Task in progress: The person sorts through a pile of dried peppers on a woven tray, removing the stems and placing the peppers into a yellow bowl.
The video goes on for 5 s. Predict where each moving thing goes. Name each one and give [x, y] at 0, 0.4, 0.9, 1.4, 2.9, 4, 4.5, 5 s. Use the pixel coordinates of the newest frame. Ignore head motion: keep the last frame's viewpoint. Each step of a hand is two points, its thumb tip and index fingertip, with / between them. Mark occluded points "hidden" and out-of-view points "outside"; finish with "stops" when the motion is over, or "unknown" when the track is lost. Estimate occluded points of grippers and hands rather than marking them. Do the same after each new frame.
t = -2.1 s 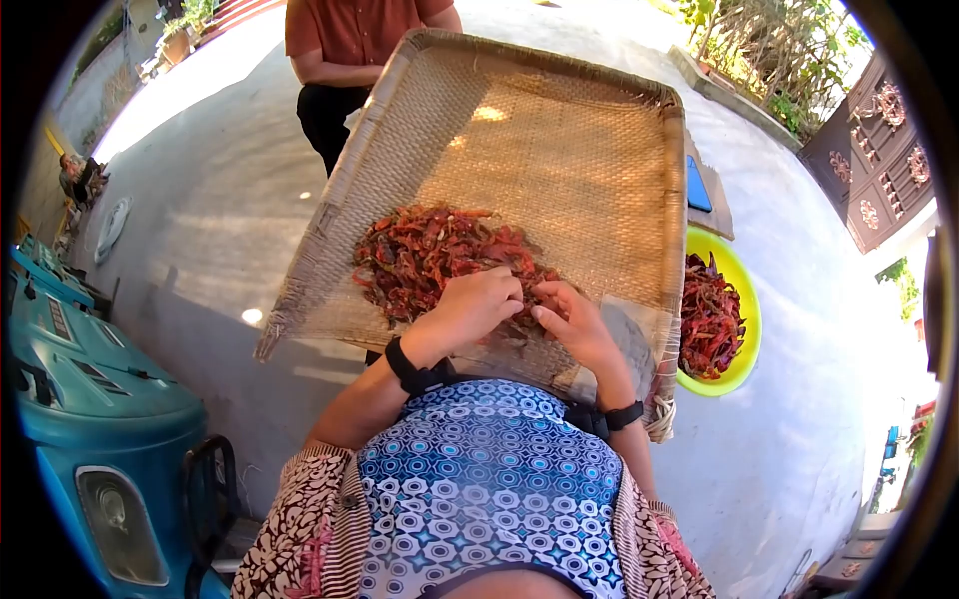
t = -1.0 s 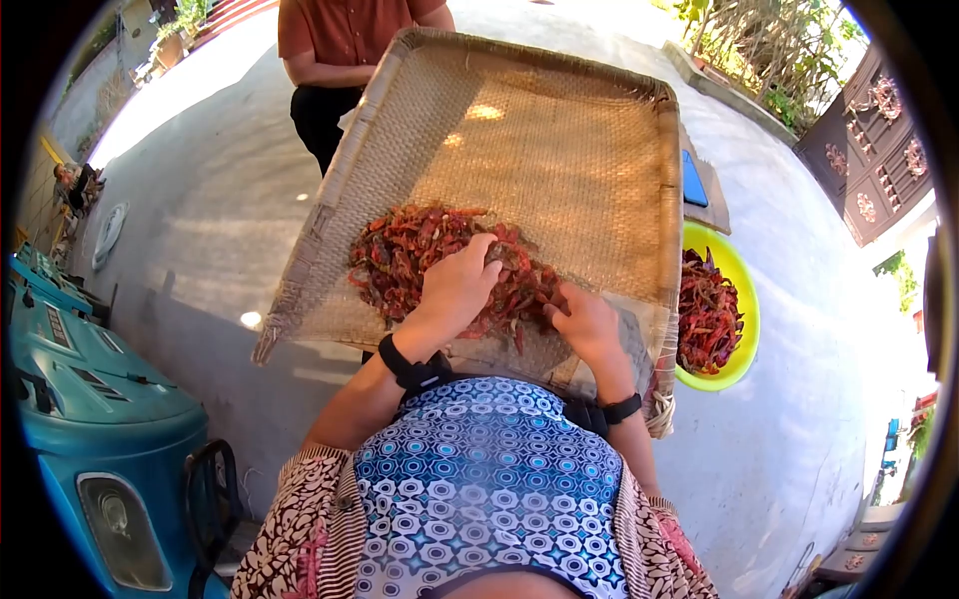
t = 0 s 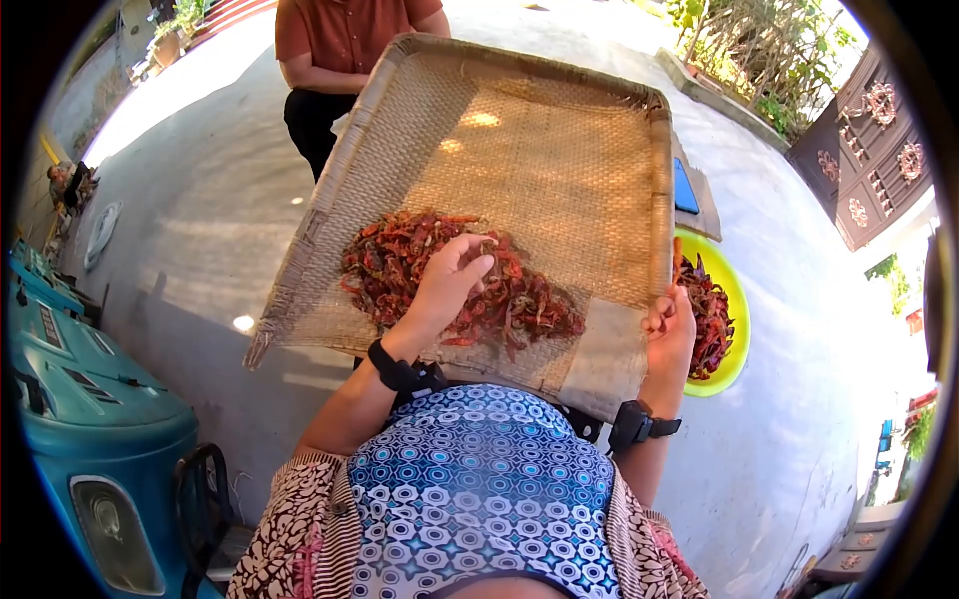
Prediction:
dried red pepper: [489, 249] [510, 273] hidden hidden hidden hidden hidden hidden
left hand: [490, 257]/[492, 248] [502, 270]/[510, 264] [504, 272]/[502, 263] [507, 308]/[511, 295] [504, 296]/[502, 287] [503, 267]/[502, 265] [508, 258]/[512, 258] [488, 304]/[484, 291]
right hand: [676, 292]/[665, 290] [514, 309]/[514, 314] [666, 277]/[646, 271] [577, 297]/[569, 313] [586, 296]/[579, 290] [552, 296]/[541, 299] [541, 310]/[535, 308] [660, 279]/[644, 269]

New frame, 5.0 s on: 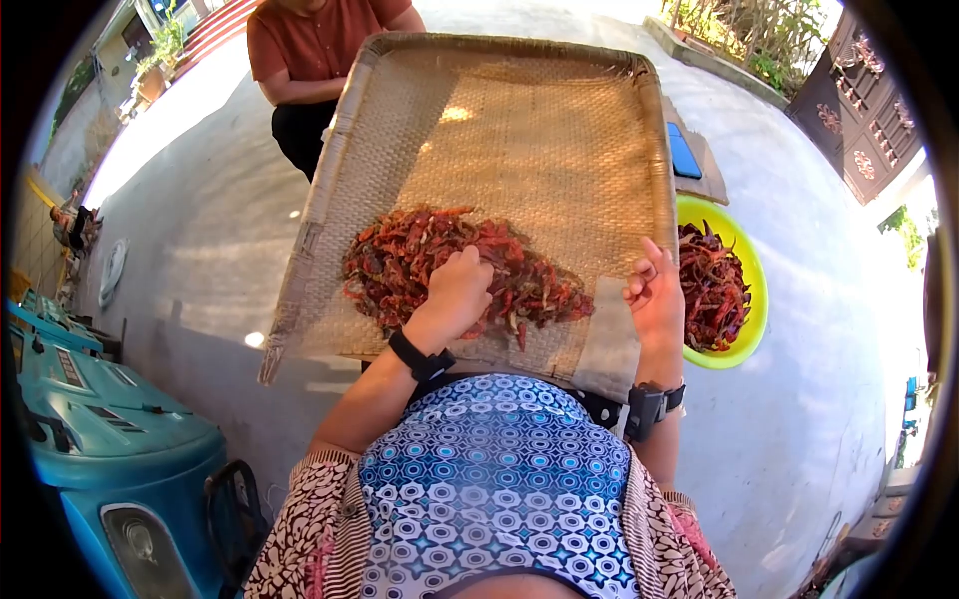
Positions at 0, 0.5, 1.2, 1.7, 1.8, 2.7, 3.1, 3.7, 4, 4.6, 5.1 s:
curled dried pepper: hidden hidden [554, 292] [594, 251] hidden hidden hidden hidden hidden hidden hidden
dried red pepper: hidden hidden hidden hidden hidden hidden hidden [539, 282] [574, 294] hidden hidden
left hand: [489, 295]/[484, 281] [509, 302]/[507, 288] [463, 262]/[464, 245] [457, 246]/[452, 227] [442, 228]/[438, 213] [493, 250]/[488, 232] [493, 257]/[499, 238] [511, 289]/[508, 275] [507, 292]/[504, 279] [517, 292]/[514, 288] [486, 243]/[493, 241]
right hand: [664, 251]/[646, 242] [548, 290]/[543, 290] [565, 278]/[557, 272] [608, 263]/[599, 260] [695, 256]/[672, 244] [595, 270]/[588, 275] [638, 268]/[623, 264] [548, 280]/[541, 288] [585, 272]/[571, 284] [616, 268]/[607, 264] [529, 301]/[537, 290]

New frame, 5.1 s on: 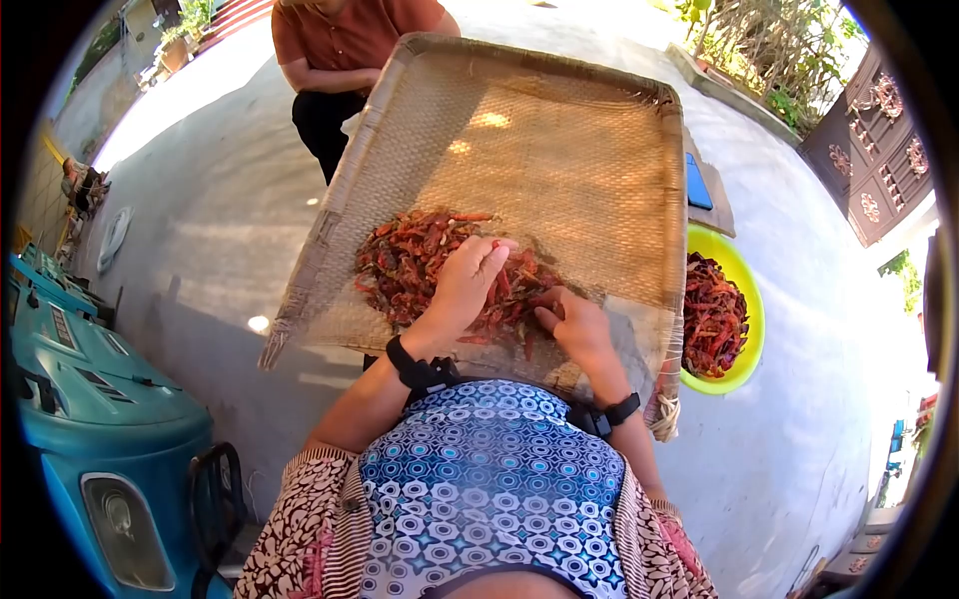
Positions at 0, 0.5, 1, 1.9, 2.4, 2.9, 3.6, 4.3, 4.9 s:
long dried orange-red pepper: [502, 273] [524, 279] [671, 258] hidden hidden hidden hidden hidden hidden
left hand: [507, 250]/[513, 249] [514, 261]/[525, 258] [522, 280]/[528, 268] [506, 295]/[506, 277] [498, 294]/[495, 281] [523, 301]/[521, 292] [478, 299]/[477, 290] [498, 281]/[497, 275] [522, 306]/[521, 304]
right hand: [540, 312]/[548, 302] [602, 288]/[592, 284] [671, 278]/[653, 272] [675, 282]/[663, 280] [586, 290]/[577, 287] [550, 304]/[545, 303] [608, 288]/[596, 282] [550, 308]/[548, 313] [571, 300]/[565, 299]

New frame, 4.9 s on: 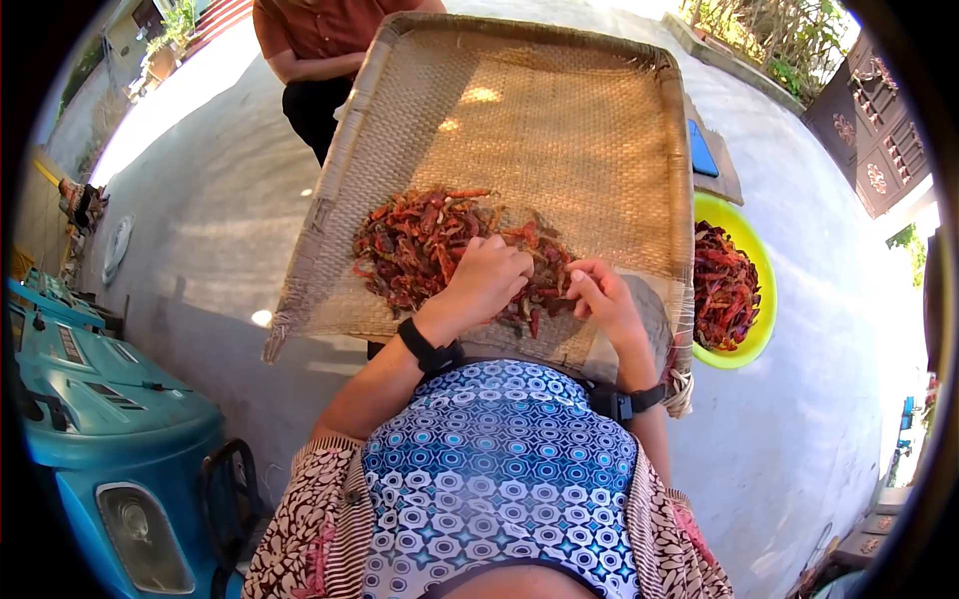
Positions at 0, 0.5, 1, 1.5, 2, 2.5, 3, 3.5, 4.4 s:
dried brownish pepper: hidden hidden hidden [546, 272] [592, 266] hidden hidden hidden hidden
pile of dried red peppers: [454, 259] [454, 259] [454, 259] [454, 259] [454, 259] [454, 259] [466, 265] [480, 268] [489, 263]
left hand: [524, 282]/[523, 280] [531, 318]/[539, 297] [516, 292]/[525, 274] [516, 272]/[515, 263] [528, 277]/[522, 274] [534, 289]/[531, 284] [433, 222]/[405, 177] [485, 230]/[487, 218] [493, 205]/[494, 200]
right hand: [575, 274]/[568, 274] [690, 255]/[675, 248] [578, 291]/[583, 277] [566, 273]/[566, 270] [616, 258]/[605, 264] [545, 294]/[543, 292] [704, 256]/[688, 246] [630, 265]/[619, 258] [605, 275]/[595, 268]

